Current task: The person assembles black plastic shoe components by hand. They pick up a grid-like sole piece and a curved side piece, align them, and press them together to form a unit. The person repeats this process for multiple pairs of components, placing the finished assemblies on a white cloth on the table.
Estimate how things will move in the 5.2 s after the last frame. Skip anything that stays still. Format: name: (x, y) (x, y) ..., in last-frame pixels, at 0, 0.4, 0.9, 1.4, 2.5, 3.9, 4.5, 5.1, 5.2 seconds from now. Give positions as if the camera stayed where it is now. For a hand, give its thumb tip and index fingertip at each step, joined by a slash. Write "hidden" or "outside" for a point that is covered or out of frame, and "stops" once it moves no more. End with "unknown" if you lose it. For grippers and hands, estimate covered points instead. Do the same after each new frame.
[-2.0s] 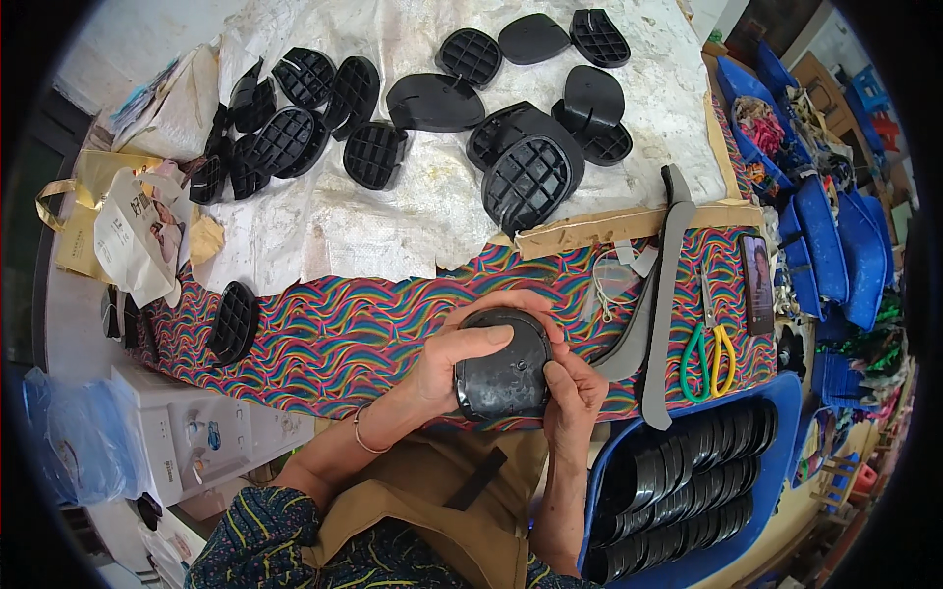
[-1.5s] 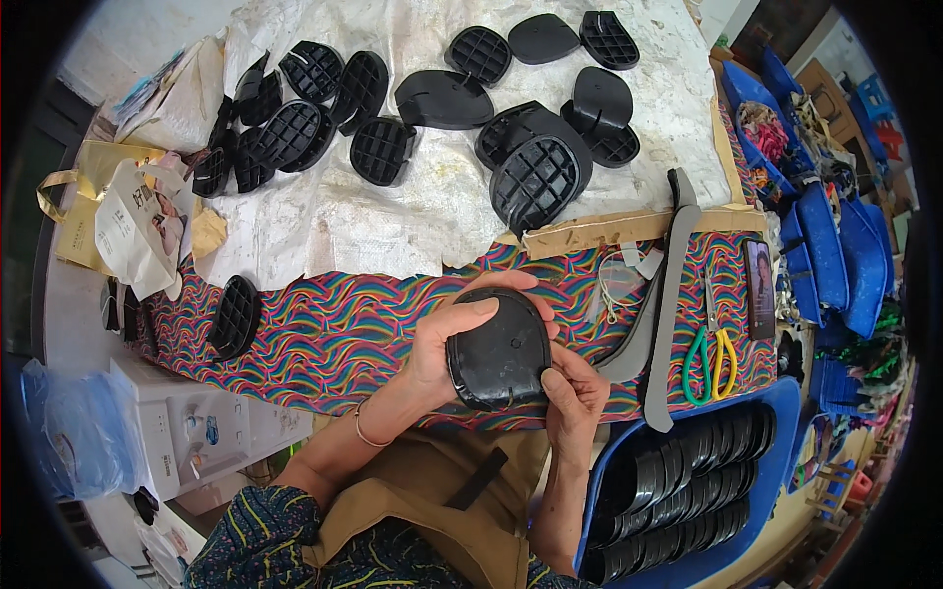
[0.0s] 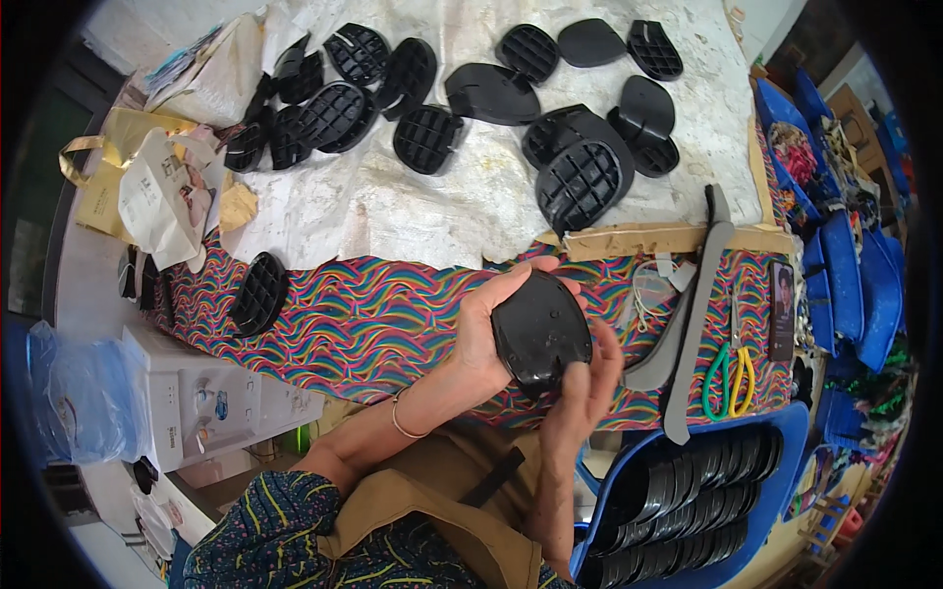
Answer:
black plastic heel piece with wrapped rim: (541, 333) (314, 241) (246, 290) stops
black plastic grid heel piece: (578, 186) (578, 186) (578, 186) (578, 186) (577, 208) (507, 334) (476, 329) stops
curved black and gray side strip: (695, 331) (695, 331) (695, 331) (695, 331) (695, 331) (692, 313) (702, 308) (747, 337) (756, 365)
left hand: (519, 268)/(553, 262) (371, 252)/(365, 217) (296, 262)/(264, 236) (418, 226)/(413, 178) (585, 210)/(602, 170) (554, 338)/(554, 322) (664, 355)/(703, 335) (658, 354)/(691, 338) (655, 354)/(687, 340)
right hand: (578, 361)/(606, 324) (577, 362)/(584, 337) (563, 360)/(560, 345) (598, 190)/(638, 154) (621, 185)/(631, 163) (679, 340)/(697, 333) (683, 346)/(692, 339) (748, 404)/(747, 402) (772, 437)/(770, 428)

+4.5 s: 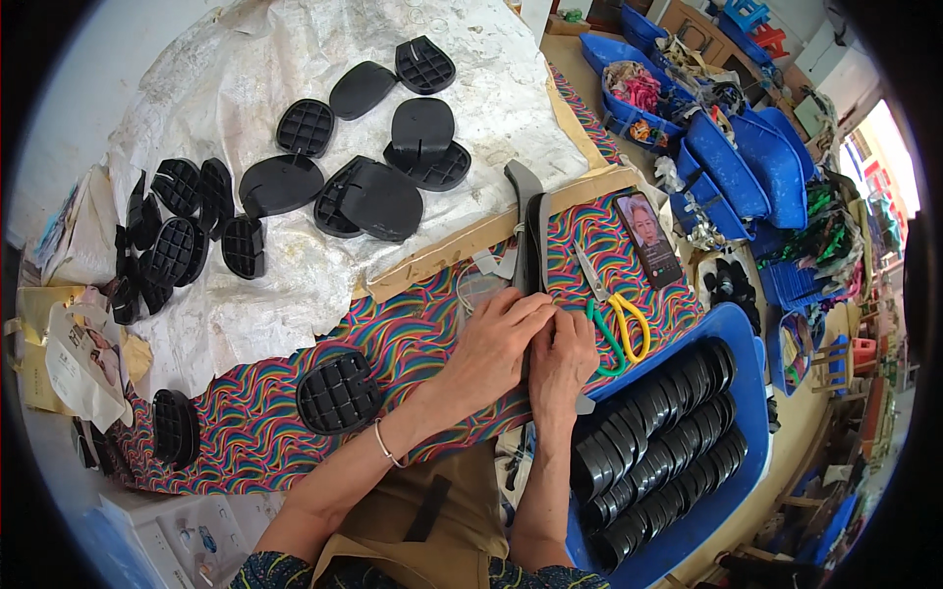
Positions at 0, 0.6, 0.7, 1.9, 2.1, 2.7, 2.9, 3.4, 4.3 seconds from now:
black plastic grid heel piece: (339, 393) (339, 393) (339, 393) (339, 393) (339, 393) (348, 402) (329, 416) (393, 412) (397, 407)
curved black and gray side strip: (539, 283) (600, 286) (625, 306) (440, 408) (459, 433) (489, 413) (444, 392) (426, 383) (424, 377)
left hand: (522, 342)/(551, 307) (523, 342)/(548, 313) (520, 343)/(545, 316) (443, 409)/(457, 396) (461, 452)/(466, 436) (352, 414)/(346, 365) (345, 407)/(334, 364) (378, 393)/(376, 366) (382, 384)/(384, 367)
right hand: (546, 323)/(552, 312) (641, 344)/(638, 342) (685, 361)/(680, 353) (471, 454)/(471, 421) (473, 430)/(472, 404) (496, 417)/(484, 414) (449, 397)/(439, 394) (436, 394)/(431, 374) (437, 395)/(430, 367)

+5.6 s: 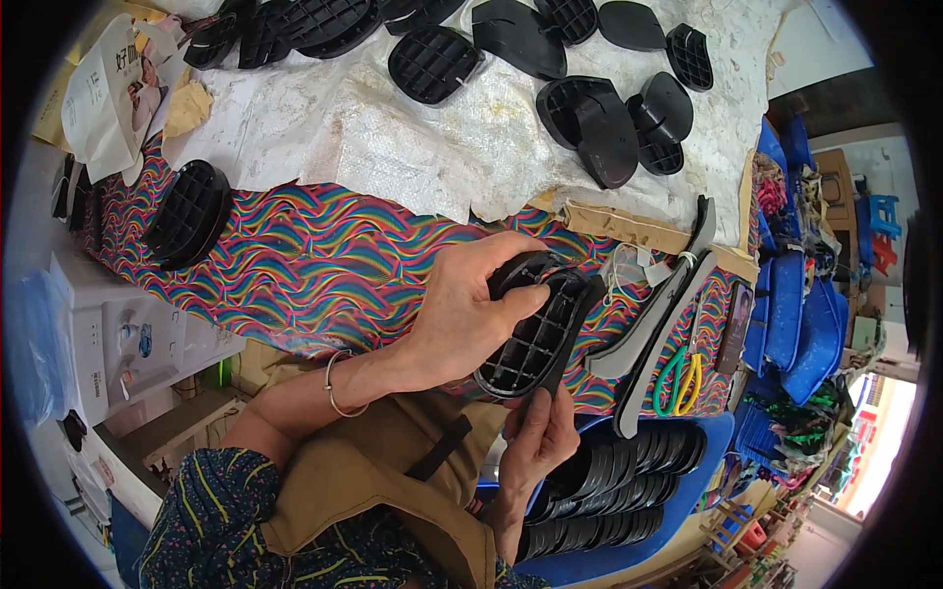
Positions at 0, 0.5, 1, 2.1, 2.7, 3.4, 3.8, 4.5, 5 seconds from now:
black plastic grid heel piece: (530, 327) (534, 332) (508, 366) (448, 405) (465, 402) (512, 376) (554, 359) (550, 348) (561, 346)
curved black and gray side strip: (570, 342) (566, 340) (557, 355) (535, 408) (499, 384) (542, 320) (583, 313) (571, 293) (582, 301)
left hand: (541, 298)/(546, 264) (542, 303)/(539, 266) (458, 360)/(472, 317) (441, 416)/(534, 354) (482, 403)/(504, 364) (532, 349)/(555, 306) (568, 339)/(596, 299) (568, 325)/(590, 286) (577, 323)/(593, 287)
right hand: (541, 394)/(543, 368) (547, 393)/(538, 367) (558, 379)/(557, 354) (596, 408)/(597, 407) (548, 423)/(552, 409) (546, 386)/(542, 381) (554, 386)/(562, 353) (549, 387)/(550, 367) (531, 398)/(541, 367)

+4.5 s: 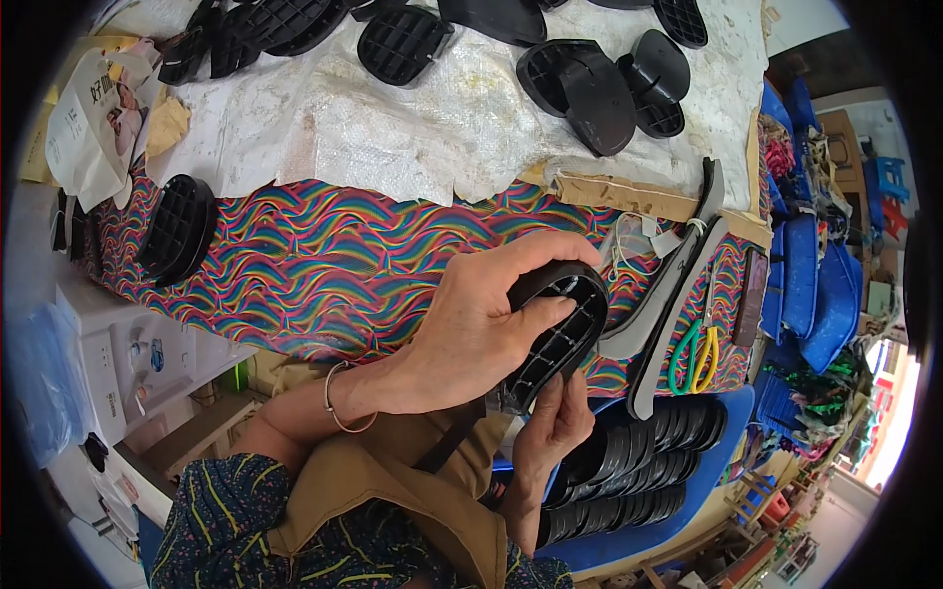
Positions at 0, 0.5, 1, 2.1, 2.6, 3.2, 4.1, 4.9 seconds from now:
black plastic grid heel piece: (551, 333) (564, 330) (571, 339) (540, 346) (534, 351) (532, 367) (549, 361) (606, 351)
curved black and gray side strip: (572, 271) (584, 280) (589, 297) (557, 299) (554, 298) (556, 311) (573, 303) (629, 298)
left hand: (567, 308)/(589, 263) (576, 305)/(592, 265) (584, 318)/(603, 271) (542, 326)/(544, 280) (550, 329)/(546, 276) (560, 348)/(571, 303) (568, 356)/(603, 269) (561, 336)/(577, 305)
right hand: (556, 372)/(556, 350) (538, 385)/(548, 351) (543, 394)/(563, 351) (566, 375)/(551, 331) (576, 360)/(579, 327) (587, 347)/(583, 325) (607, 337)/(598, 309) (667, 357)/(655, 322)

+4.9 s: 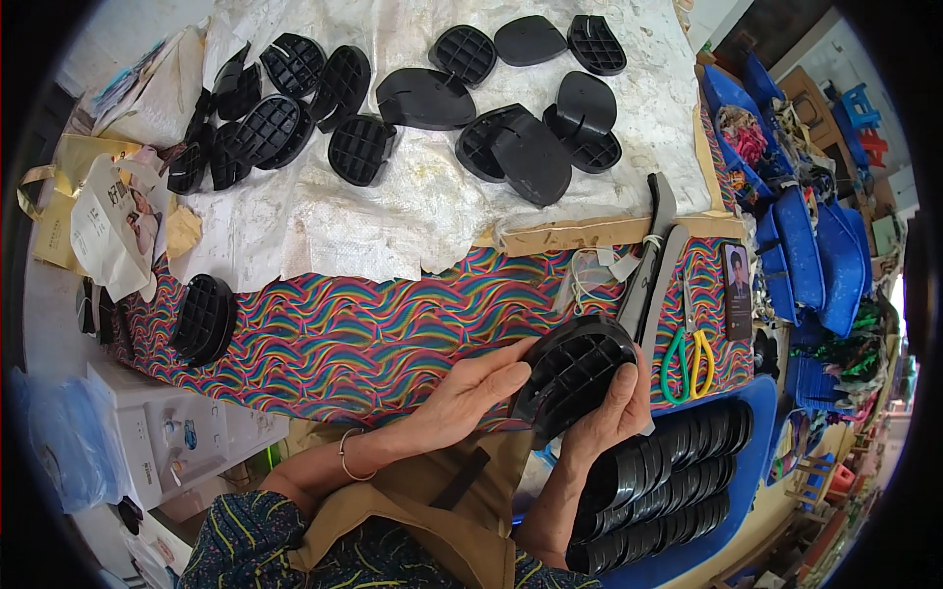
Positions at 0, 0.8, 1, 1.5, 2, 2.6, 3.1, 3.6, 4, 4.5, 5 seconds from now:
black plastic grid heel piece: (575, 375) (562, 394) (557, 397) (550, 394) (497, 411) (493, 409) (504, 400) (518, 377) (523, 380) (504, 377) (515, 377)
curved black and gray side strip: (586, 324) (581, 344) (576, 346) (573, 343) (518, 369) (514, 362) (523, 354) (523, 359) (528, 372) (501, 372) (515, 368)
left hand: (525, 369)/(543, 341) (550, 362)/(544, 351) (544, 364)/(535, 359) (552, 369)/(560, 335) (509, 402)/(538, 334) (509, 394)/(535, 330) (519, 383)/(532, 318) (510, 379)/(509, 349) (514, 379)/(537, 348) (499, 380)/(519, 307) (508, 379)/(514, 299)
right hand: (634, 368)/(621, 340) (618, 384)/(609, 358) (611, 382)/(601, 361) (603, 378)/(591, 354) (572, 374)/(548, 362) (550, 385)/(549, 354) (519, 371)/(540, 344) (537, 375)/(552, 348) (550, 390)/(554, 366) (503, 394)/(511, 358) (507, 382)/(519, 353)

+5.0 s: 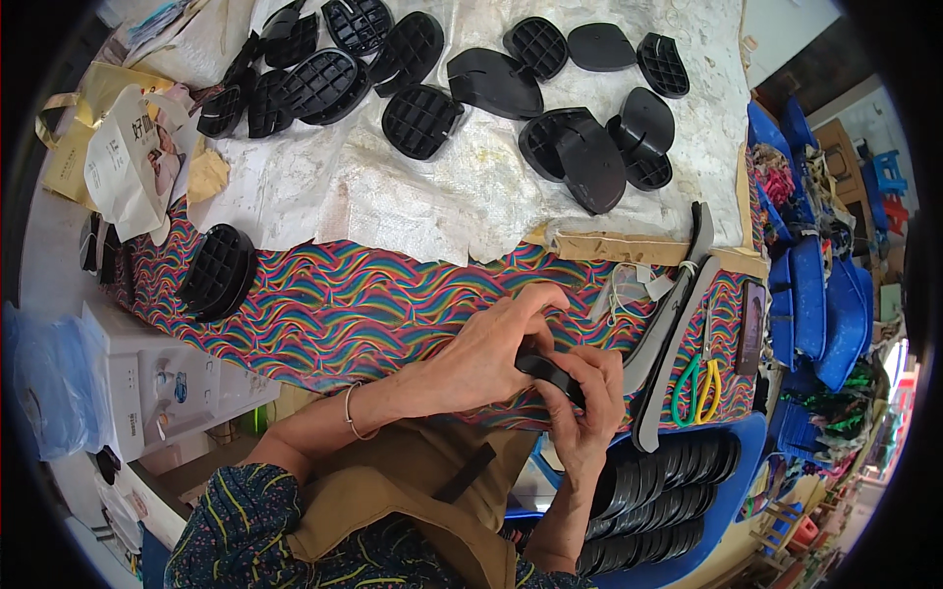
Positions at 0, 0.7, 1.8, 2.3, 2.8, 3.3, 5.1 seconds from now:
black plastic grid heel piece: (547, 380) (552, 371) (544, 357) (547, 363) (576, 366) (582, 365) (556, 359)
curved black and gray side strip: (548, 371) (558, 359) (551, 345) (552, 350) (582, 340) (590, 329) (559, 351)
left hand: (537, 381)/(558, 303) (532, 368)/(553, 338) (541, 350)/(551, 316) (541, 357)/(554, 339) (542, 344)/(554, 329) (548, 332)/(545, 281) (540, 362)/(577, 333)
right hand: (537, 384)/(556, 357) (544, 376)/(570, 350) (552, 366)/(577, 344) (544, 368)/(574, 347) (577, 359)/(598, 345) (630, 371)/(625, 350) (564, 357)/(580, 374)

